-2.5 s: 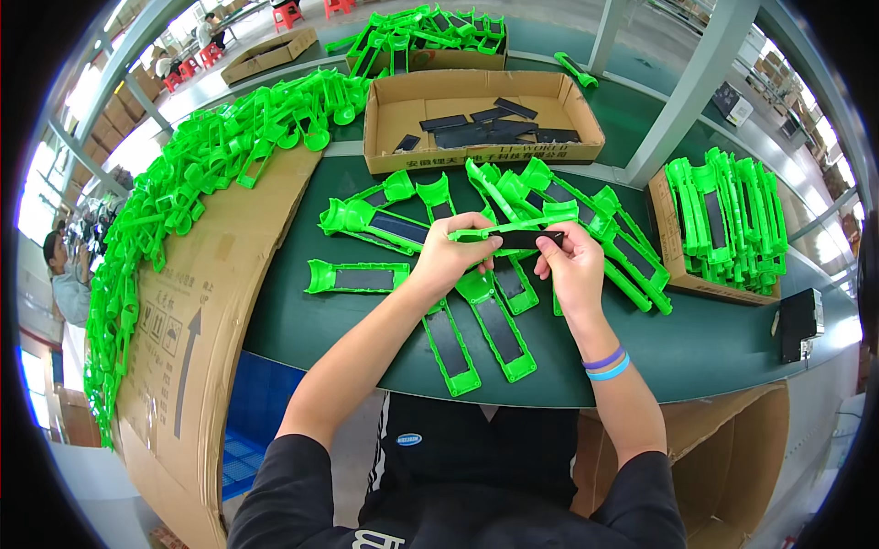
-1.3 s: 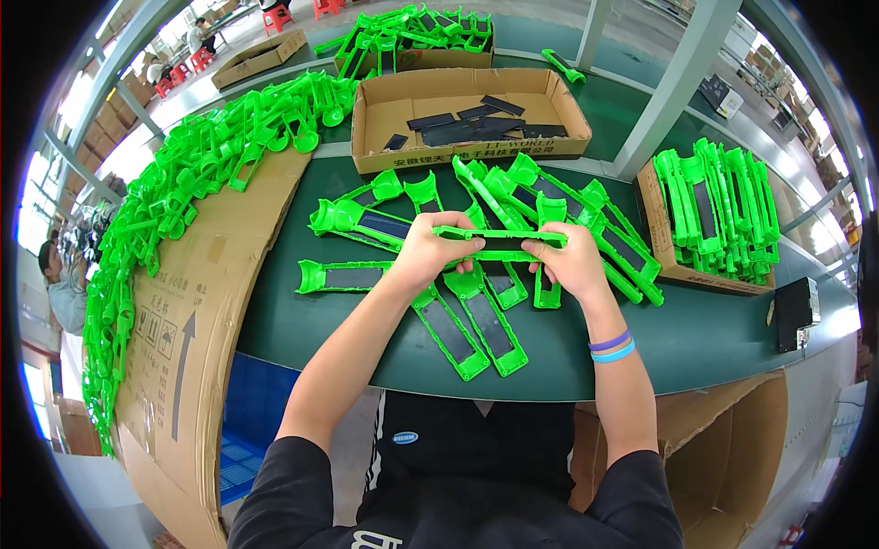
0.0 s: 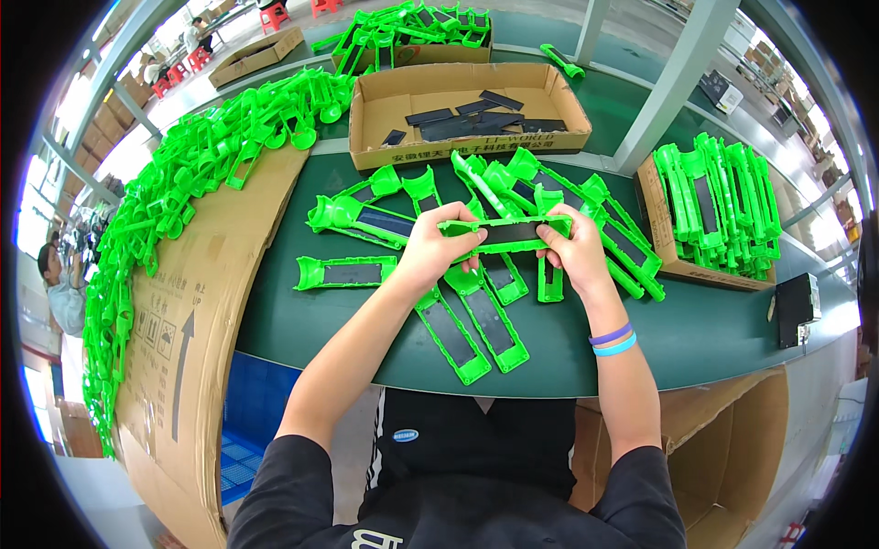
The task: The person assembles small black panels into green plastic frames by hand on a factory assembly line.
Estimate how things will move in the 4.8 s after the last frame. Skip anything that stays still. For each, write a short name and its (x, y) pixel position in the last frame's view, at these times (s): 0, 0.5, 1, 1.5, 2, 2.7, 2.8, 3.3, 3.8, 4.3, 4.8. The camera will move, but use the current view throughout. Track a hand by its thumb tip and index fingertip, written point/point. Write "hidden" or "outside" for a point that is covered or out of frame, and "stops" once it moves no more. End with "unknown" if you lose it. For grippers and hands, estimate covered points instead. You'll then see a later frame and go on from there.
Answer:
green plastic frame: (505, 236) (435, 229) (471, 266) (470, 264) (458, 248) (480, 201) (499, 205) (489, 245) (481, 231) stops
small black panel: (510, 233) (441, 234) (471, 275) (471, 271) (463, 257) (491, 208) (500, 215) (492, 245) (485, 234) stops
left hand: (485, 234)/(478, 233) (385, 183)/(422, 171) (429, 192)/(475, 199) (425, 188)/(475, 195) (410, 185)/(457, 182) (430, 201)/(424, 172) (453, 213)/(462, 199) (476, 239)/(484, 233) (158, 284)/(149, 274) (131, 370)/(117, 373) (136, 358)/(125, 360)
right hand: (538, 228)/(543, 220) (484, 287)/(460, 237) (465, 286)/(467, 277) (467, 282)/(464, 269) (486, 260)/(477, 252) (500, 244)/(513, 198) (507, 240)/(520, 197) (495, 255)/(497, 231) (480, 271)/(485, 229) (516, 254)/(508, 222) (522, 249)/(512, 220)

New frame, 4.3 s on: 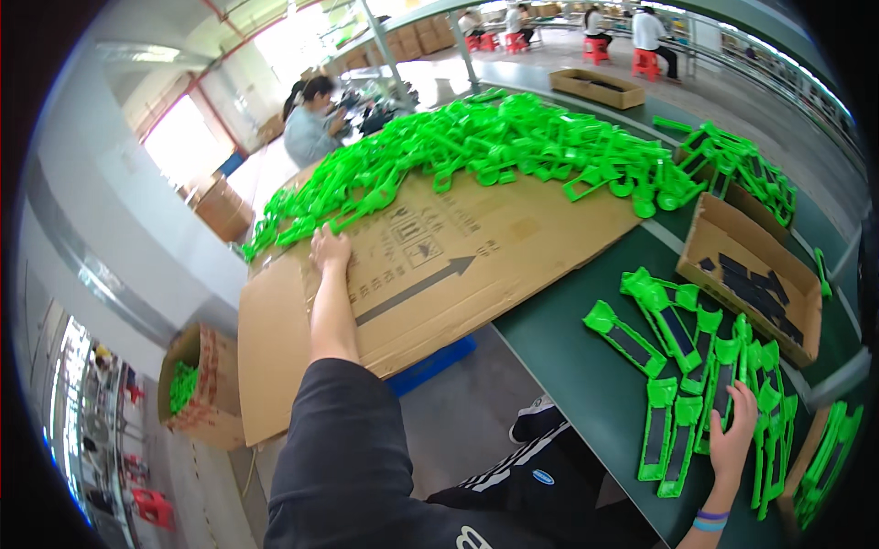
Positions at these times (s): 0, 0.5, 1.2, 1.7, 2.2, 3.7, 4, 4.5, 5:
green plastic frame: (360, 210) (358, 214) (434, 196) (560, 199) (575, 198) (591, 201) stops
small black panel: hidden hidden hidden hidden hidden (759, 278) (763, 269) (799, 275) (823, 280)
left hand: (343, 235)/(325, 224) (355, 231)/(342, 224) (440, 185)/(440, 190) (572, 208)/(570, 212) (589, 211)/(584, 213) (603, 219)/(601, 220) unknown
right hand: (718, 418)/(732, 391) (724, 417)/(735, 391) (699, 408)/(717, 389) (704, 410)/(720, 392) (757, 321)/(761, 304) (756, 273)/(754, 277) (765, 270)/(766, 267) (794, 281)/(797, 266) (814, 285)/(816, 279)

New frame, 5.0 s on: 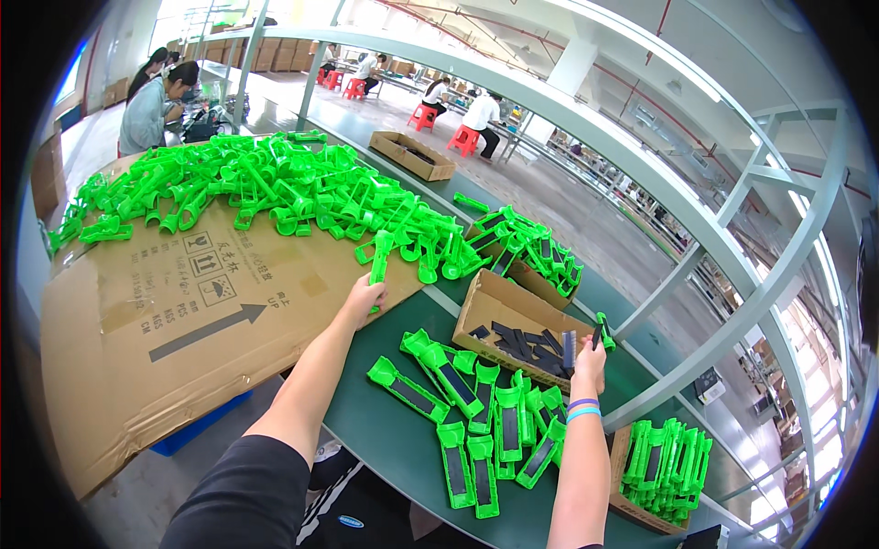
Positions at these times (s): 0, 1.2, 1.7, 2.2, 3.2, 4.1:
green plastic frame: (378, 266) (505, 398) (524, 404) (520, 425) stops
small black panel: (597, 336) (520, 447) (534, 444) (556, 438) (558, 432) (534, 436)
left hand: (386, 287)/(383, 286) (513, 399)/(513, 414) (522, 394)/(516, 396) (514, 405)/(509, 413) stops
right hand: (588, 340)/(590, 336) (505, 456)/(512, 447) (528, 448)/(535, 444) (555, 443)/(556, 439) (559, 440)/(565, 433) (544, 442)/(548, 437)

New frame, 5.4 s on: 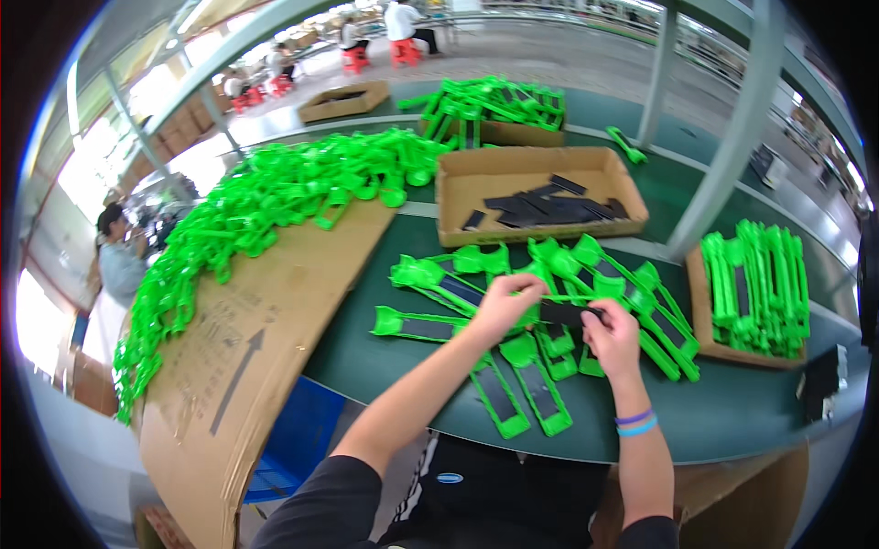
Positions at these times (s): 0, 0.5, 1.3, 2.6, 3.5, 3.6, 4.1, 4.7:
green plastic frame: (554, 313) (566, 314) (565, 316) (567, 317) (579, 315) (563, 310) (561, 314) (557, 315)
small black panel: (569, 314) (578, 316) (579, 317) (584, 319) (589, 315) (573, 311) (564, 316) (560, 317)
left hand: (543, 292)/(549, 296) (550, 295)/(557, 301) (549, 291)/(555, 298) (551, 293)/(557, 300) (569, 309)/(568, 301) (555, 316)/(553, 298) (542, 313)/(538, 302) (545, 316)/(541, 305)
right hand: (585, 317)/(586, 313) (592, 318)/(593, 316) (595, 319)/(596, 319) (603, 318)/(605, 317) (604, 314)/(610, 310) (590, 312)/(598, 307) (585, 320)/(596, 299) (577, 323)/(581, 323)

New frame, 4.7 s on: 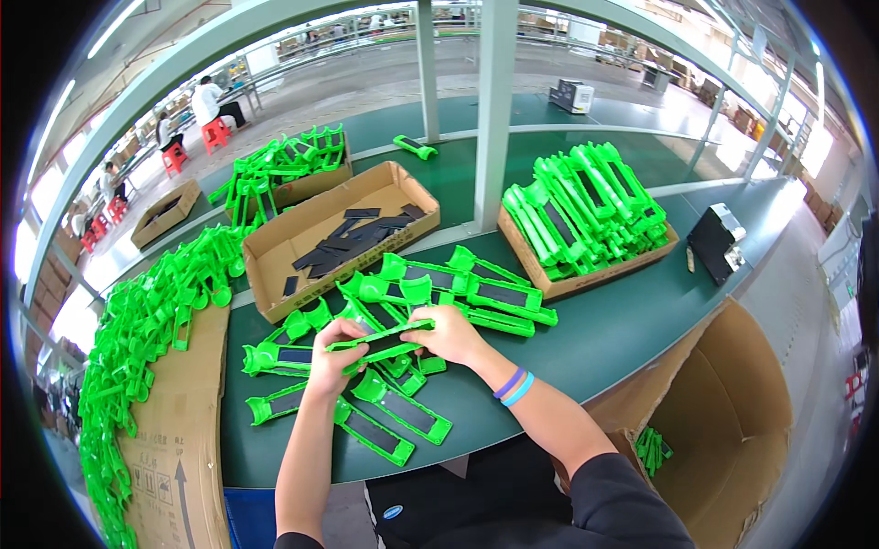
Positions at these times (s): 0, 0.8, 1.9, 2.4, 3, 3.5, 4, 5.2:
green plastic frame: (380, 342) (353, 349) (345, 352) (357, 350) (353, 343) (342, 350) (341, 350) (350, 351)
small black panel: (385, 342) (360, 349) (352, 354) (358, 351) (354, 343) (351, 354) stops
left hand: (369, 348)/(360, 340) (305, 318)/(317, 300) (297, 321)/(311, 310) (296, 306)/(308, 296) (295, 301)/(307, 289) (297, 315)/(310, 304) (293, 318)/(306, 308) (299, 321)/(323, 307)
right hand: (403, 338)/(409, 336) (397, 370)/(385, 331) (394, 373)/(380, 336) (395, 358)/(385, 323) (396, 353)/(387, 317) (395, 368)/(384, 330) (393, 374)/(371, 335) (399, 359)/(396, 347)

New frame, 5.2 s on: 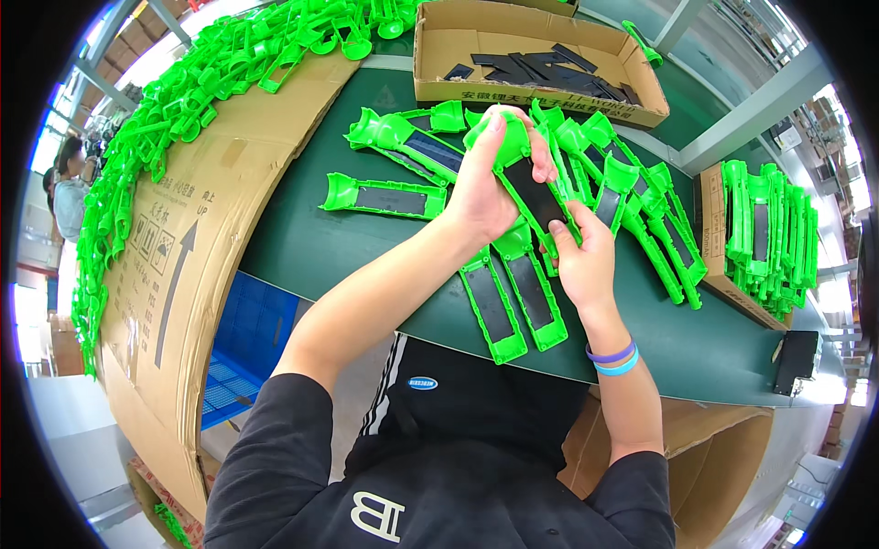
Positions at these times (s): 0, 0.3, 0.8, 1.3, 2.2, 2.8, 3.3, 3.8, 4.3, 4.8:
green plastic frame: (529, 185) (513, 184) (534, 222) (527, 225) (614, 169) (636, 179) stops
small black panel: (534, 194) (519, 176) (534, 236) (526, 236) (616, 177) (639, 184) (646, 178) stops
green frame with black panel: (676, 239) (676, 239) (676, 239) (676, 239) (676, 239) (676, 239) (661, 243) (658, 237) (671, 224) (662, 171)
green frame with black panel: (657, 264) (657, 264) (657, 264) (657, 264) (657, 264) (657, 264) (657, 264) (643, 258) (674, 261) (689, 274)
left hand: (490, 112)/(531, 116) (456, 112)/(501, 118) (505, 124)/(575, 179) (513, 116)/(570, 169) (372, 112)/(396, 92) (394, 263)/(394, 254) (401, 270)/(401, 263) (409, 275)/(407, 268) stops
right hand: (552, 226)/(554, 210) (555, 226)/(547, 183) (535, 243)/(541, 236) (529, 245)/(529, 232) (592, 201)/(592, 189) (611, 198)/(615, 175) (693, 269)/(694, 255) (631, 273)/(659, 247) (667, 247)/(691, 226) (676, 264)/(709, 221)

